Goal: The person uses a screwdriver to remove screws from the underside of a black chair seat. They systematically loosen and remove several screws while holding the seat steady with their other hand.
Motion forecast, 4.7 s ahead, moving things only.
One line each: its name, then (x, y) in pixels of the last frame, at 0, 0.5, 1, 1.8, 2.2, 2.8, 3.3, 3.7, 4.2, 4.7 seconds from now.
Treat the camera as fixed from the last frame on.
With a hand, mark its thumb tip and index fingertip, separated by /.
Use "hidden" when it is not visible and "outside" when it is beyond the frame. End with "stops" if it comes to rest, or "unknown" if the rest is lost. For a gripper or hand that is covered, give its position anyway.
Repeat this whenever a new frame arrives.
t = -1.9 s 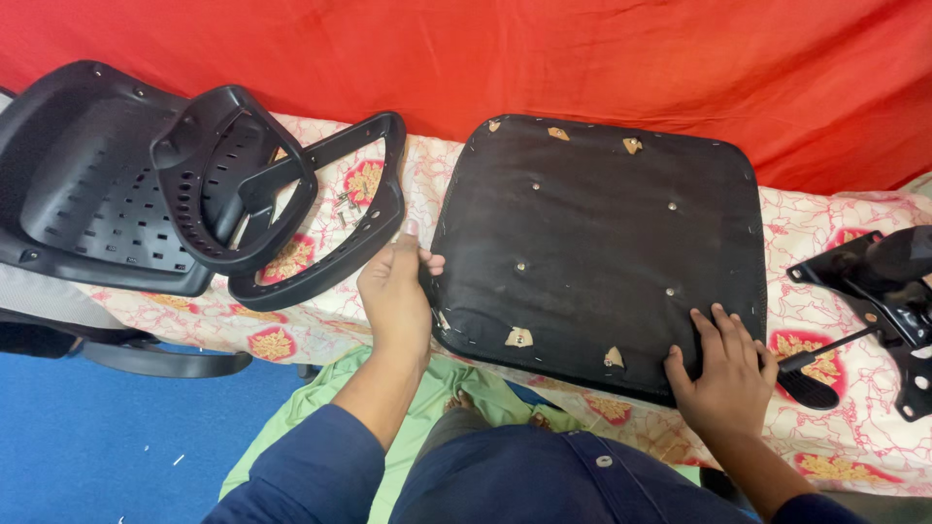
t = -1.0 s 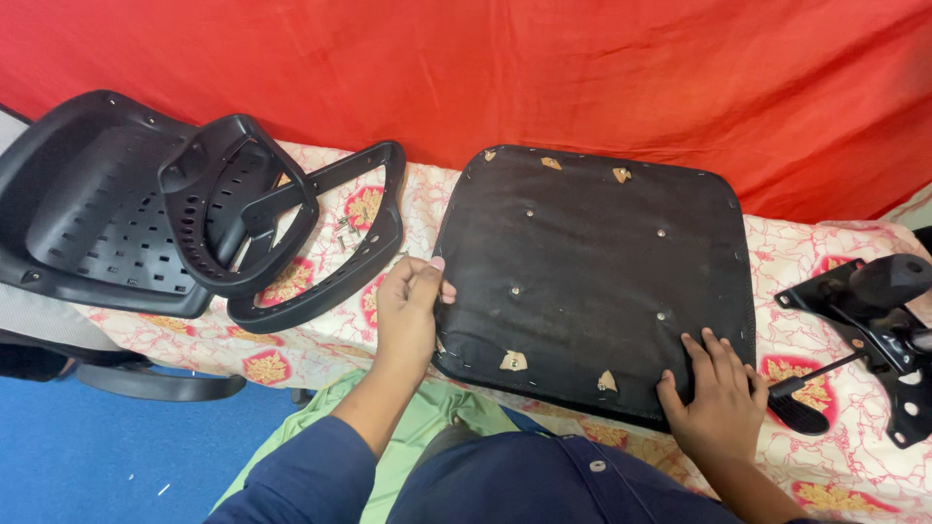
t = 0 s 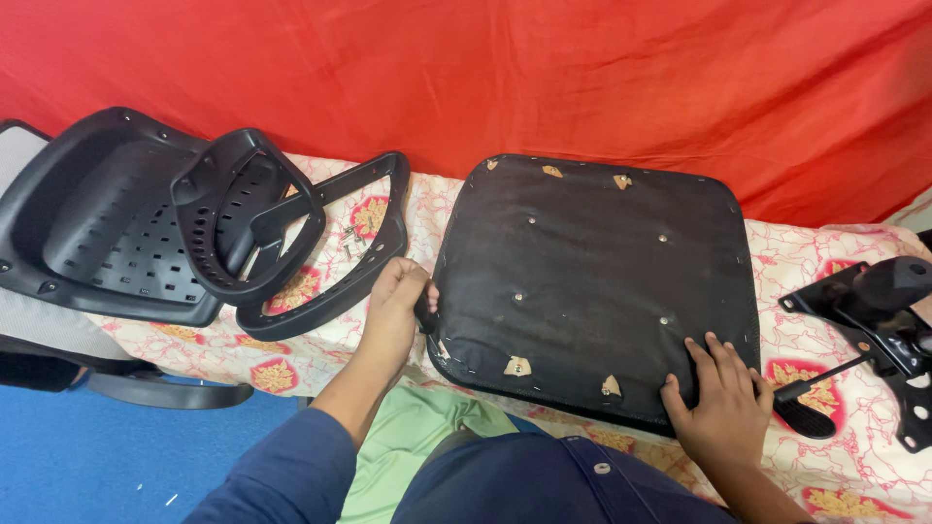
left hand: (423, 267)/(426, 282) (414, 255)/(439, 290) (423, 269)/(436, 304) (420, 270)/(434, 302) (430, 279)/(439, 316) (410, 268)/(419, 286) (421, 259)/(443, 287) (411, 252)/(427, 289) (420, 241)/(434, 268) (415, 248)/(430, 275)
right hand: (672, 379)/(693, 343) (674, 379)/(694, 344) (673, 381)/(694, 344) (674, 382)/(695, 346) (673, 384)/(693, 347) (677, 381)/(696, 344) (677, 375)/(699, 336) (678, 371)/(701, 333) (677, 349)/(697, 324) (677, 349)/(694, 315)

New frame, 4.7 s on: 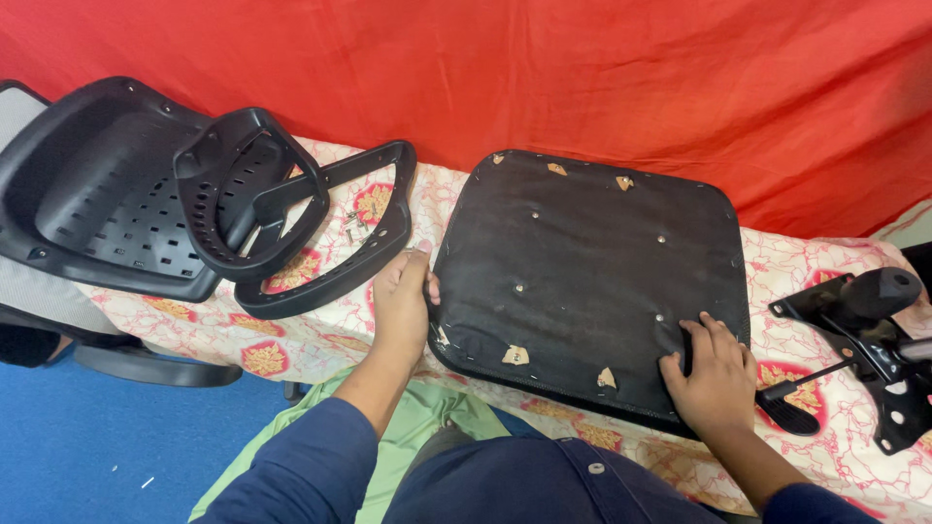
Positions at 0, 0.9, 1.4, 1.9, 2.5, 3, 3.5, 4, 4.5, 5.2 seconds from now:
black-handled screwdriver: (430, 300) (426, 302) (435, 293) (429, 294) (432, 301) (432, 299) (460, 300) (456, 300) (473, 323) (534, 259)
small metal screw: (441, 336) (440, 333) (442, 335) (442, 335) (434, 341) (434, 340) hidden hidden hidden (336, 263)
left hand: (421, 246)/(434, 274) (415, 259)/(430, 294) (438, 248)/(445, 282) (414, 243)/(433, 266) (430, 242)/(444, 284) (448, 253)/(448, 271) (465, 252)/(474, 296) (463, 251)/(472, 295) (487, 290)/(498, 314) (344, 263)/(344, 258)
right hand: (672, 356)/(688, 323) (671, 355)/(688, 324) (673, 357)/(690, 326) (671, 356)/(689, 324) (669, 358)/(686, 325) (671, 359)/(687, 326) (673, 357)/(688, 325) (666, 355)/(689, 328) (476, 353)/(475, 301) (533, 261)/(548, 244)

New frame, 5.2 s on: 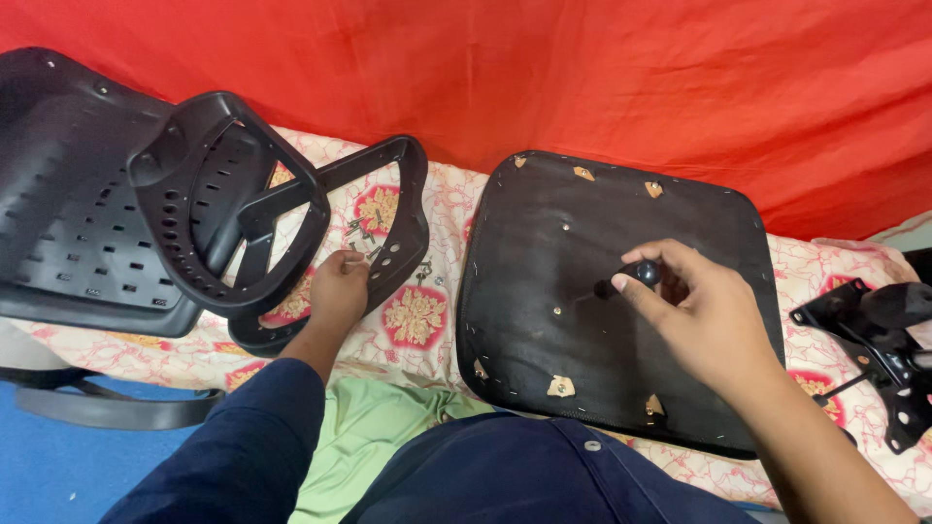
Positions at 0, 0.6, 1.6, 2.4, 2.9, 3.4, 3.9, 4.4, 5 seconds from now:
black-handled screwdriver: (619, 282) (618, 306) (643, 332) (795, 355) (775, 341) (762, 311) (760, 305) (750, 312) (767, 324)
small metal screw: (354, 263) (367, 219) hidden hidden hidden hidden hidden hidden hidden
left hand: (363, 264)/(361, 258) (388, 243)/(379, 224) (441, 274)/(433, 245) (568, 344)/(531, 289) (568, 346)/(545, 291) (570, 358)/(551, 295) (570, 364)/(553, 293) (564, 369)/(555, 298) (551, 375)/(550, 302)
right hand: (622, 286)/(633, 266) (611, 316)/(626, 299) (641, 343)/(647, 329) (807, 362)/(807, 352) (788, 346)/(787, 348) (771, 255)/(739, 256) (789, 262)/(767, 268) (739, 290)/(766, 287) (788, 346)/(786, 319)

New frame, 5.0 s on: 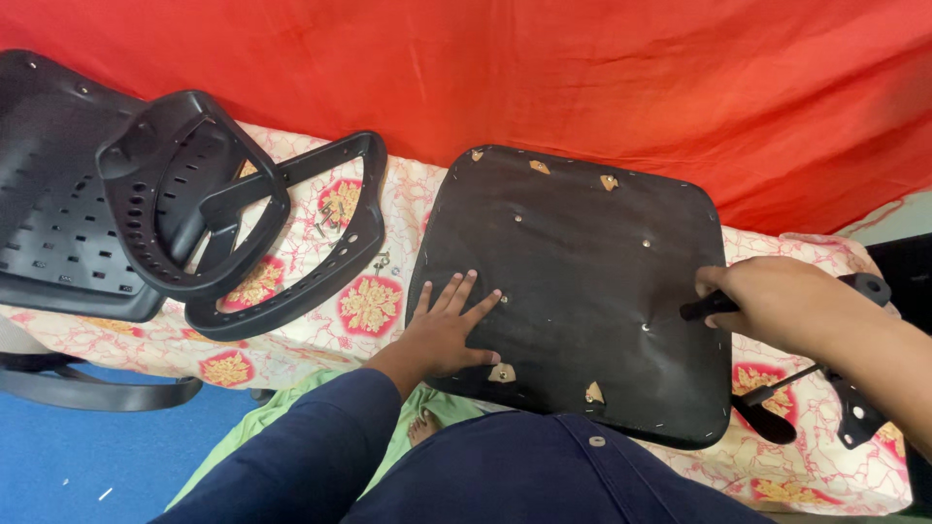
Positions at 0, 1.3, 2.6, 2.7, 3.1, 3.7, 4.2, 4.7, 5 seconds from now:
left hand: (497, 362)/(499, 292) (499, 360)/(500, 289) (510, 360)/(502, 288) (511, 361)/(503, 289) (513, 360)/(505, 289) (514, 356)/(506, 284) stops
right hand: (714, 328)/(715, 303) (701, 318)/(703, 295) (702, 306)/(707, 285) (704, 311)/(708, 288) (695, 314)/(722, 304) (720, 309)/(710, 285) (690, 305)/(707, 294) (735, 316)/(729, 275) (724, 315)/(722, 297)

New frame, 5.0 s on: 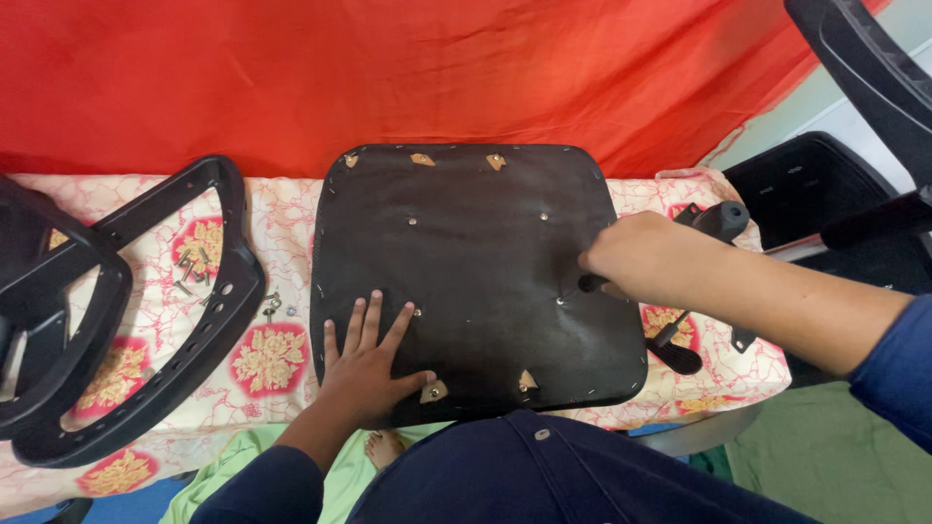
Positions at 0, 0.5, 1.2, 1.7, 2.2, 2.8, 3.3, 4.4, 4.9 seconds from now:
right hand: (614, 292)/(609, 274) (594, 295)/(611, 278) (615, 295)/(613, 266) (613, 296)/(607, 281) (612, 286)/(626, 271) (617, 277)/(602, 261) (615, 282)/(604, 270) (589, 285)/(599, 265) (575, 277)/(593, 264)

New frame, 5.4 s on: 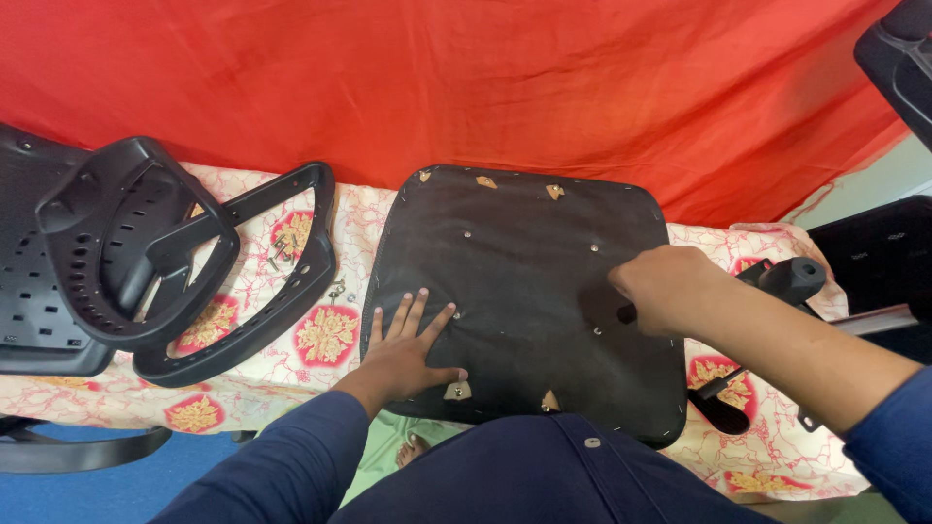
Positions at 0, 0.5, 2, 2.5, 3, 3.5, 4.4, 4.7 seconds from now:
right hand: (652, 315)/(638, 297) (651, 319)/(638, 300) (664, 326)/(660, 292) (649, 325)/(642, 310) (635, 318)/(654, 308) (630, 312)/(648, 296) (633, 321)/(640, 300) (646, 323)/(652, 310)

